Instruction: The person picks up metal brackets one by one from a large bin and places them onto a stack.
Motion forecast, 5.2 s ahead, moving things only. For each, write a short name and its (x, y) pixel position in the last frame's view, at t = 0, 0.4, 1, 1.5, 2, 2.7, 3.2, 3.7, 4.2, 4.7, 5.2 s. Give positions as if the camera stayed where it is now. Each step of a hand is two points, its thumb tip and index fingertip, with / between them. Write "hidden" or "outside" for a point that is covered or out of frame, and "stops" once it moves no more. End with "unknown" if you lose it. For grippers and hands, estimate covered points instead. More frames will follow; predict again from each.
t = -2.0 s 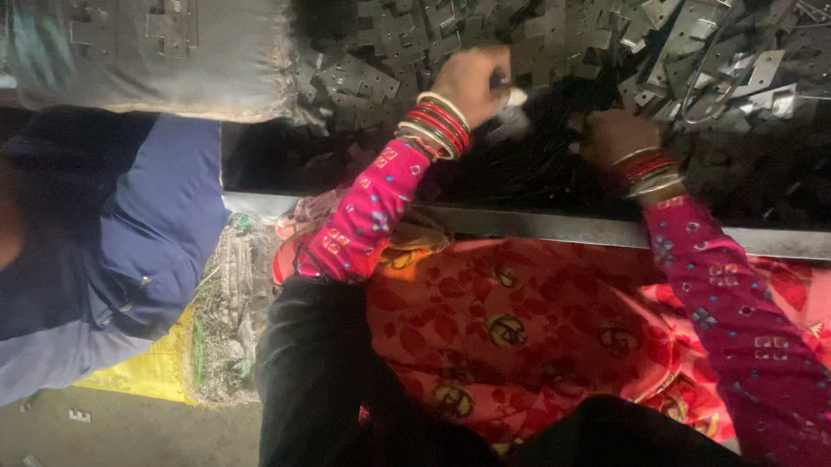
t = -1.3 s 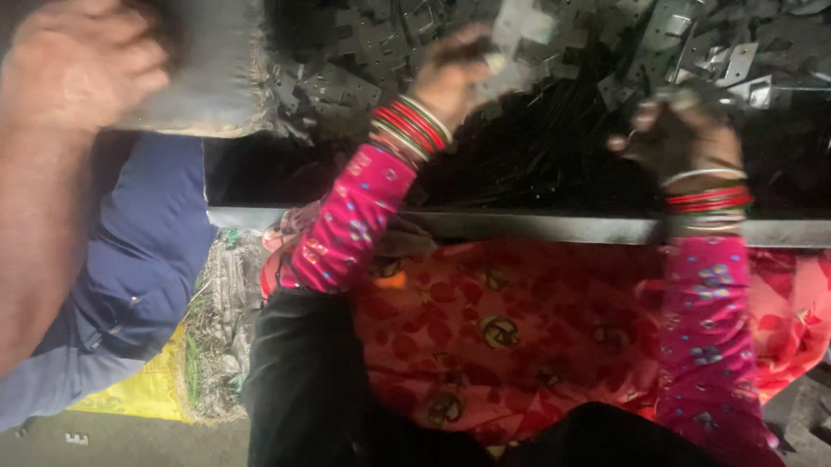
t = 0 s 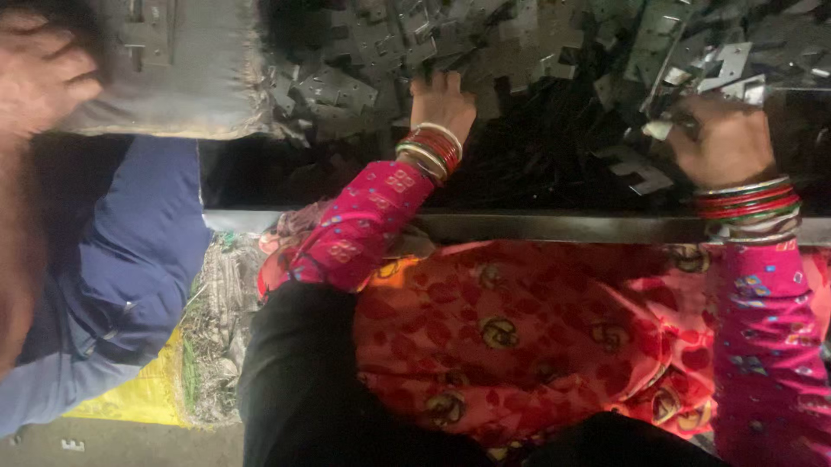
notched metal hinge plate: hidden (486, 75) (513, 95) (499, 54) (499, 69) (513, 68) (316, 48) (145, 31) hidden hidden hidden
notched metal hinge plate: hidden hidden (701, 109) (596, 89) (554, 112) (638, 114) hidden hidden hidden hidden hidden
notched metal hinge plate: hidden hidden hidden hidden hidden hidden hidden hidden hidden (494, 85) (465, 23)
notched metal hinge plate: hidden hidden hidden hidden hidden hidden hidden hidden (632, 96) (559, 125) (538, 133)
left hand: (454, 119)/(454, 106) (491, 101)/(477, 82) (509, 94)/(507, 58) (488, 53)/(485, 35) (487, 69)/(489, 48) (507, 55)/(496, 27) (297, 22)/(286, 28) outside/(164, 5) (448, 91)/(448, 94) (460, 71)/(463, 52) (430, 39)/(436, 1)
right hand: (675, 135)/(687, 126) (623, 158)/(639, 133) (698, 106)/(680, 98) (582, 113)/(601, 97) (546, 134)/(566, 117) (657, 84)/(627, 82) (596, 124)/(636, 109) (640, 136)/(698, 134) (611, 102)/(617, 88) (558, 147)/(576, 129) (537, 158)/(548, 142)

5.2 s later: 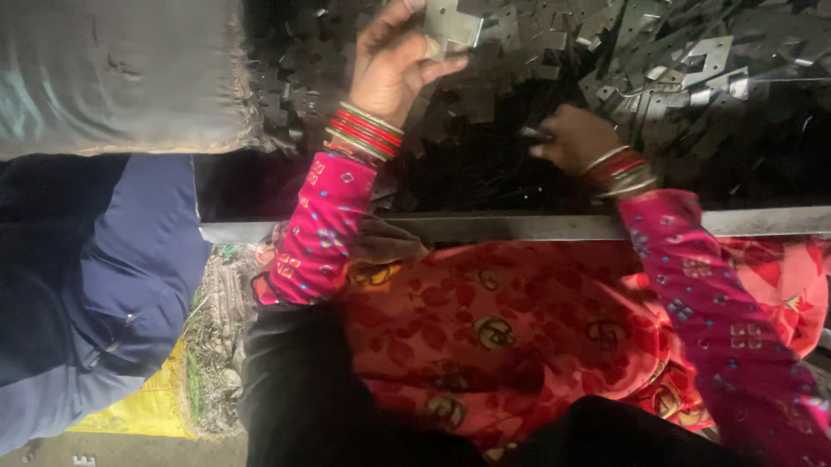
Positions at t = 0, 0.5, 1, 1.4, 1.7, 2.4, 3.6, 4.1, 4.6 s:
notched metal hinge plate: (452, 26) (520, 72) (349, 62) (230, 55) (149, 50) (149, 50) hidden hidden hidden
notched metal hinge plate: (535, 134) (603, 124) hidden hidden hidden hidden hidden hidden hidden
notched metal hinge plate: hidden hidden hidden hidden hidden (499, 60) hidden hidden (137, 45)
notched metal hinge plate: hidden hidden hidden hidden (634, 127) (533, 140) hidden hidden hidden
left hand: (422, 43)/(426, 5) (519, 81)/(522, 57) (311, 46)/(303, 27) (301, 39)/(296, 32) (478, 112)/(472, 102) (471, 53)/(471, 16) (323, 51)/(306, 32) unknown
right hand: (534, 158)/(545, 142) (626, 102)/(598, 95) (594, 143)/(627, 129) (588, 160)/(620, 148) (645, 121)/(636, 110) (539, 165)/(549, 146) (615, 185)/(623, 156) (615, 169)/(619, 153) (629, 106)/(622, 105)

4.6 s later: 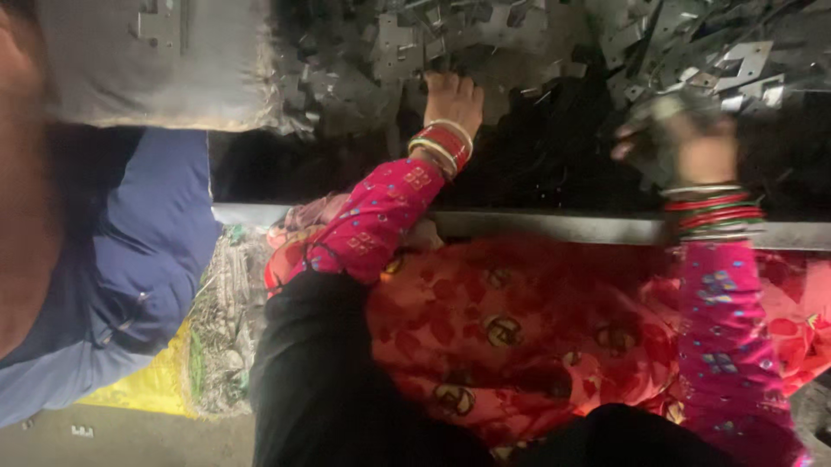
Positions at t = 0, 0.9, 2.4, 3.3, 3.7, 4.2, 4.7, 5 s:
notched metal hinge plate: hidden (517, 43) hidden (184, 22) (184, 22) (184, 22) (184, 22) hidden
notched metal hinge plate: (660, 130) (688, 129) hidden (137, 24) (137, 24) (137, 24) (137, 24) hidden
notched metal hinge plate: hidden hidden hidden (509, 65) (503, 43) (509, 58) (514, 48) (571, 128)
notched metal hinge plate: hidden hidden hidden (631, 119) (570, 137) (565, 142) (693, 116) (605, 120)
left hand: (470, 102)/(469, 89) (506, 39)/outside outside (499, 75)/(502, 53) (479, 44)/(487, 32) (503, 47)/(506, 29) (499, 50)/(500, 31) (577, 151)/(560, 140)
right hand: (659, 111)/(651, 111) (706, 87)/(687, 86) (670, 128)/(712, 111) (628, 114)/(649, 109) (565, 156)/(576, 136) (562, 159)/(572, 145) (704, 97)/(684, 83) (627, 103)/(607, 105)

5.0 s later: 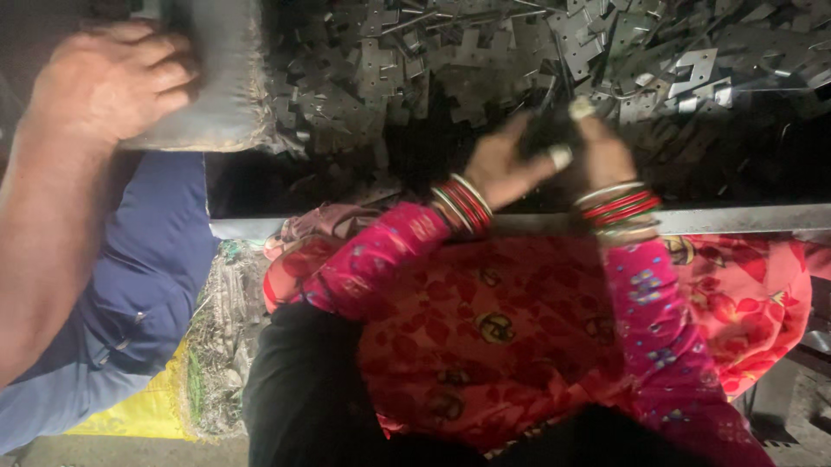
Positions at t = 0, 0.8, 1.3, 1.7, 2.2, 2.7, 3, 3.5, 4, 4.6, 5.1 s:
notched metal hinge plate: (535, 136) (306, 93) (159, 65) (159, 65) (159, 65) hidden hidden hidden hidden hidden hidden
notched metal hinge plate: (566, 127) (306, 93) (106, 67) (106, 67) (106, 67) hidden hidden hidden hidden hidden hidden
notched metal hinge plate: hidden hidden hidden hidden (470, 112) (489, 107) (528, 115) (477, 42) (516, 123) (329, 95) (150, 68)
notched metal hinge plate: hidden hidden (707, 113) (578, 125) (627, 122) (690, 119) (579, 154) (603, 158) (555, 136) hidden hidden
left hand: (543, 157)/(527, 148) (245, 23)/(253, 41) (475, 132)/(465, 98) (461, 83)/(449, 85) (467, 84)/(460, 79) (487, 106)/(482, 77) (517, 123)/(525, 103) (455, 42)/(479, 36) (520, 149)/(507, 123) (165, 43)/(174, 58) (461, 89)/(456, 91)
right hand: (584, 110)/(567, 113) (620, 121)/(671, 109) (766, 103)/(713, 85) (564, 141)/(588, 126) (592, 167)/(611, 151) (722, 93)/(700, 117) (569, 165)/(566, 150) (601, 127)/(588, 122) (551, 143)/(545, 127) (602, 140)/(618, 132) (613, 146)/(618, 126)

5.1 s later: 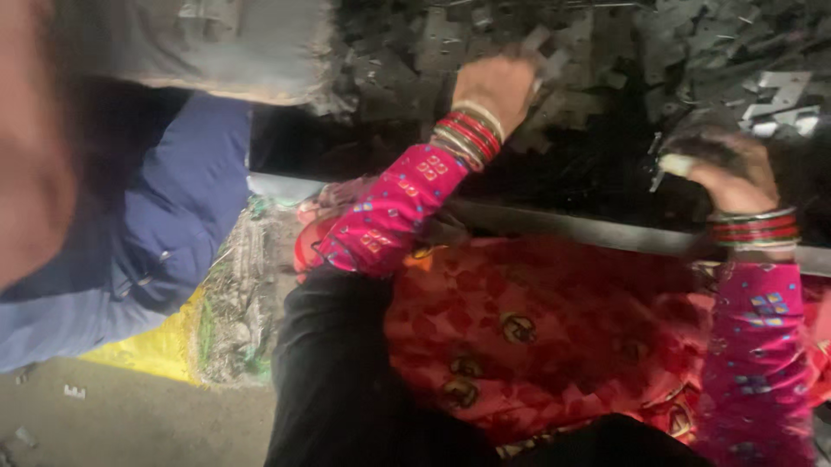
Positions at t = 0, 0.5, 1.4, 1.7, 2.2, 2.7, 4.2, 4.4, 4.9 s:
notched metal hinge plate: hidden hidden (556, 62) (568, 74) (448, 15) (210, 19) hidden hidden hidden
notched metal hinge plate: (688, 149) (682, 144) (678, 127) (716, 156) hidden hidden hidden hidden hidden
notched metal hinge plate: hidden hidden hidden hidden hidden hidden (561, 37) (579, 53) (402, 32)
notched metal hinge plate: hidden hidden hidden hidden hidden hidden (657, 147) (726, 157) hidden
left hand: (525, 84)/(519, 86) (532, 123)/(528, 111) (542, 68)/(549, 40) (570, 80)/(565, 58) (442, 31)/(433, 25) unknown
right hand: (677, 167)/(684, 147) (660, 136)/(671, 145) (663, 136)/(663, 125) (748, 122)/(731, 128) (641, 124)/(673, 95) (681, 115)/(724, 92) (652, 164)/(667, 157) (738, 134)/(720, 130) (608, 145)/(623, 128)

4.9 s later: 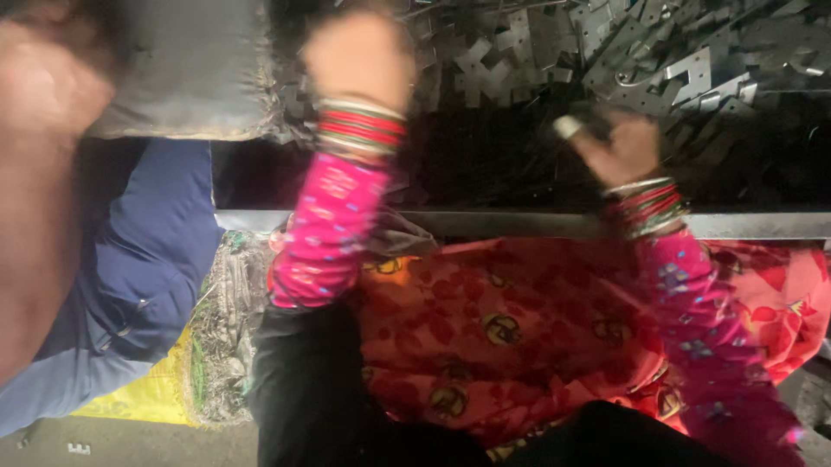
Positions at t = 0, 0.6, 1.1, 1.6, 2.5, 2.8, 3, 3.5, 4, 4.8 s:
notched metal hinge plate: (344, 44) (163, 40) (163, 40) (163, 40) hidden hidden hidden hidden hidden hidden
notched metal hinge plate: hidden hidden hidden (518, 70) (507, 57) (401, 53) (331, 50) (149, 44) stops
notched metal hinge plate: hidden hidden hidden hidden hidden hidden hidden hidden (519, 39) (538, 126)
notched metal hinge plate: hidden hidden hidden hidden hidden hidden hidden (719, 107) (549, 134) (563, 100)
left hand: (388, 61)/(374, 60) (435, 41)/(441, 4) (486, 85)/(495, 65) (510, 51)/(510, 35) (484, 94)/(478, 74) (169, 4)/(169, 11) outside (471, 102)/(483, 64) (499, 54)/(497, 35) (539, 154)/(539, 100)
right hand: (570, 131)/(585, 113) (616, 119)/(647, 111) (609, 119)/(616, 109) (573, 145)/(593, 119) (550, 102)/(553, 102) (591, 99)/(612, 64) (592, 92)/(608, 74) (742, 88)/(734, 56) (557, 148)/(556, 138) (572, 110)/(557, 115)

